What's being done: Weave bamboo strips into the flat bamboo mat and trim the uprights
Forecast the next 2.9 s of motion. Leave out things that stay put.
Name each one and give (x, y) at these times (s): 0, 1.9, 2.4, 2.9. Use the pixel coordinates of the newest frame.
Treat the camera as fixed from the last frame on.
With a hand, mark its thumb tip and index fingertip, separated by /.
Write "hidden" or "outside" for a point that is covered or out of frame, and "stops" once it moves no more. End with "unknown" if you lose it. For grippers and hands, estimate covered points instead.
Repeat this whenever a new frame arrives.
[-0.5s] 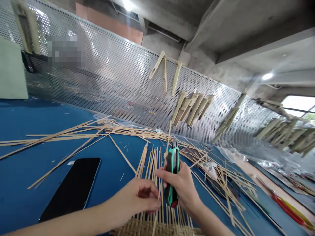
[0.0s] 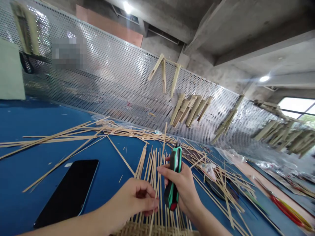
thin bamboo strip: (158, 178) (131, 180) (142, 184) (135, 188)
green and black utility knife: (173, 176) hidden hidden (199, 184)
left hand: (162, 202)/(154, 204) (104, 179)/(106, 180) (113, 183)/(112, 180) (105, 185)/(103, 184)

